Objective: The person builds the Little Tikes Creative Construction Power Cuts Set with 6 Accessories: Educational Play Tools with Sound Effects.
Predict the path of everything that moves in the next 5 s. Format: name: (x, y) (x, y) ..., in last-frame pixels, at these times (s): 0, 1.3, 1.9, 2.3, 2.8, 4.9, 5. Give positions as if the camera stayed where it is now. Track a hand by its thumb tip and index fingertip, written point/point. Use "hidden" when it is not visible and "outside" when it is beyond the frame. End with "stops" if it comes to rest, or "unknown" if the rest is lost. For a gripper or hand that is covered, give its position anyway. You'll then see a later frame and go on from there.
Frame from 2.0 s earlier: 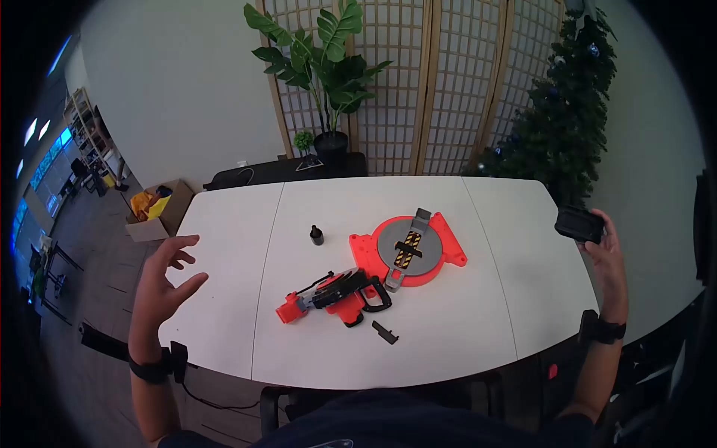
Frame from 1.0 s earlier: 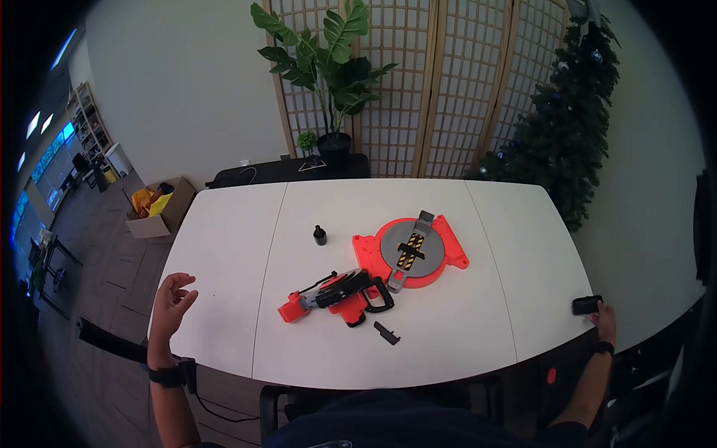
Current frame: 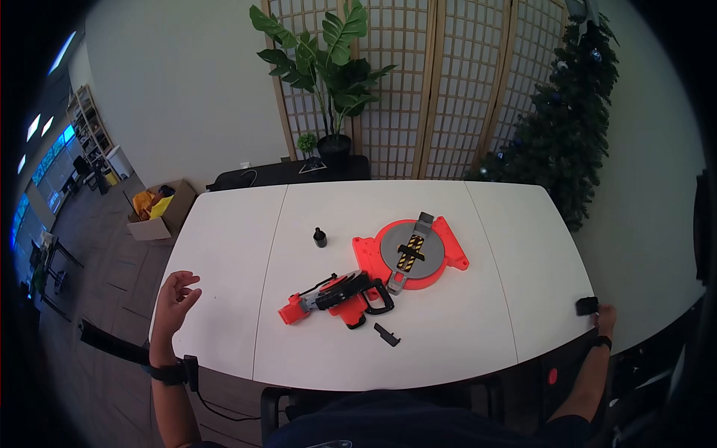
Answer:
black plastic fence piece: (411, 253) (411, 253) (411, 253) (411, 253) (411, 253) (412, 250) (425, 230)
left hand: (198, 288)/(191, 272) (236, 260)/(235, 259) (290, 271)/(280, 261) (333, 303)/(331, 274) (339, 307)/(335, 284) (301, 284)/(316, 271) (301, 284)/(315, 271)
right hand: (600, 300)/(600, 304) (536, 238)/(540, 239) (463, 257)/(470, 248) (441, 268)/(446, 253) (441, 271)/(437, 243) (419, 254)/(421, 246) (431, 238)/(435, 229)

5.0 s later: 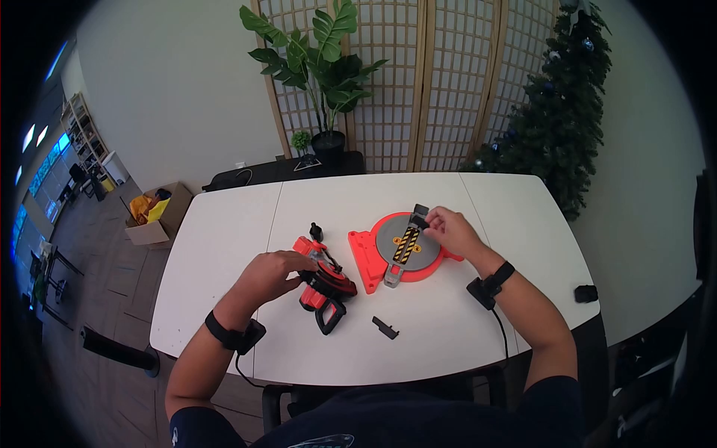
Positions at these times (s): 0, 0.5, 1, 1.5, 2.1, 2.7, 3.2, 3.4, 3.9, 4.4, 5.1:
red and black toy saw arm: (325, 281) (325, 282) (319, 277) (305, 263) (303, 250) (298, 239) stops
red saw base with gray turntable: (406, 244) (406, 244) (406, 244) (406, 245) (398, 250) (395, 252) stops
black plastic fence piece: (419, 222) (462, 227) stops
left hand: (297, 279)/(311, 266) (302, 282)/(315, 267) (296, 273)/(307, 263) (283, 256)/(293, 247) (279, 242)/(291, 232) (339, 251)/(343, 233) (358, 276)/(359, 233) (354, 279)/(358, 231) (347, 281)/(357, 234) stops
right hand: (426, 230)/(430, 220) (465, 232)/(468, 224) (452, 233)/(458, 225) (429, 254)/(434, 222) (423, 266)/(431, 232) (418, 246)/(434, 218) (411, 233)/(427, 220) (414, 233)/(427, 219) (410, 234)/(418, 217) (404, 231)/(406, 215) (402, 230)/(401, 214)

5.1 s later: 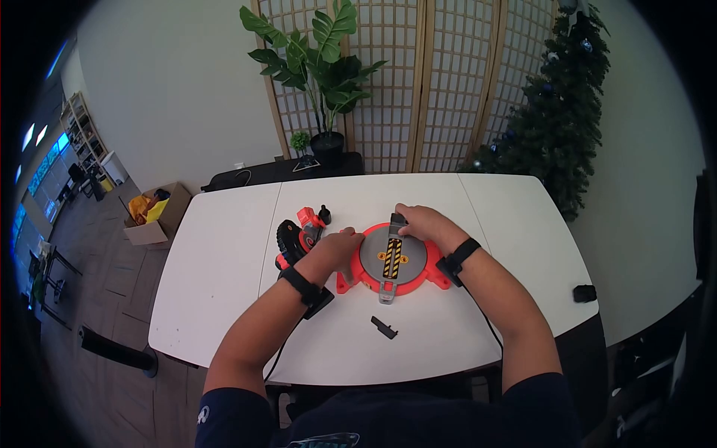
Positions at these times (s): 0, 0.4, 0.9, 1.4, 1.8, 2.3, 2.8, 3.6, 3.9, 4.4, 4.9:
left hand: (344, 282)/(361, 236) (343, 282)/(359, 236) (344, 282)/(361, 235) (345, 281)/(360, 237) (346, 281)/(359, 236) (346, 281)/(359, 234) (346, 281)/(359, 233) (343, 283)/(352, 235) (357, 286)/(357, 235) (359, 280)/(357, 235) (359, 280)/(357, 236)
right hand: (401, 230)/(400, 215) (399, 229)/(396, 214) (398, 229)/(394, 215) (390, 229)/(384, 215) (390, 228)/(384, 212) (390, 229)/(387, 212) (395, 229)/(394, 213) (422, 276)/(411, 232) (418, 276)/(410, 232) stops

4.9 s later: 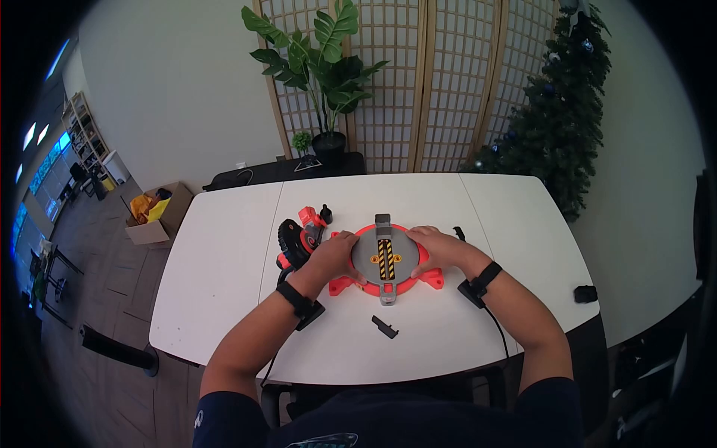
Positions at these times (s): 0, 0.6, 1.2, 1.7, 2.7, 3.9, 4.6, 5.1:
black plastic fence piece: (385, 327) (385, 327) (385, 327) (385, 327) (384, 326) (391, 254) (386, 223) (376, 222)

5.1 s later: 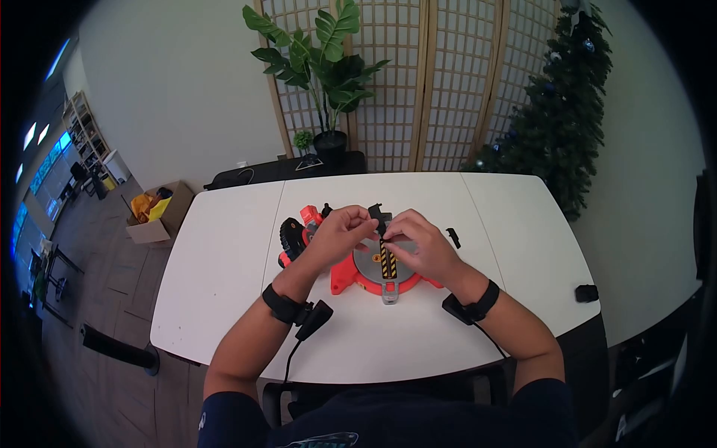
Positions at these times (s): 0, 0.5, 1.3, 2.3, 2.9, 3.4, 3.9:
black plastic fence piece: (379, 220) (382, 224) (415, 237) (412, 246) (413, 252) stops
left hand: (376, 217)/(375, 222) (379, 223)/(381, 222) (360, 283)/(359, 236) (350, 293)/(350, 241) (352, 300)/(352, 242) (342, 304)/(353, 241) (337, 302)/(352, 242)
right hand: (388, 245)/(390, 236) (395, 226)/(395, 214) (425, 236)/(424, 231) (420, 245)/(421, 241) (424, 250)/(425, 248) stops

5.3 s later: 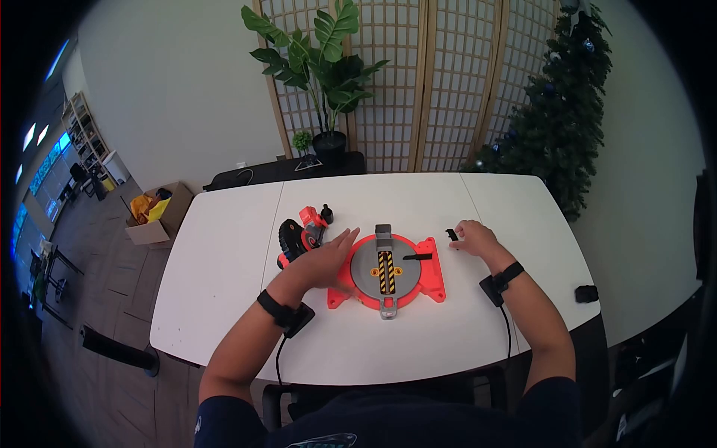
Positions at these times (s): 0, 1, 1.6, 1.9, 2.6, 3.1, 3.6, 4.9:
black plastic fence piece: (451, 235) (412, 226) (378, 243) (371, 244) (353, 258) stops
left hand: (353, 297)/(355, 228) (368, 242)/(371, 232) (372, 241)/(376, 237) (361, 243)/(361, 238) (342, 255)/(343, 250) (343, 259)/(344, 254) stops
right hand: (453, 244)/(458, 230) (421, 230)/(418, 226) (396, 249)/(391, 241) (403, 245)/(399, 232) (425, 255)/(420, 253) stops

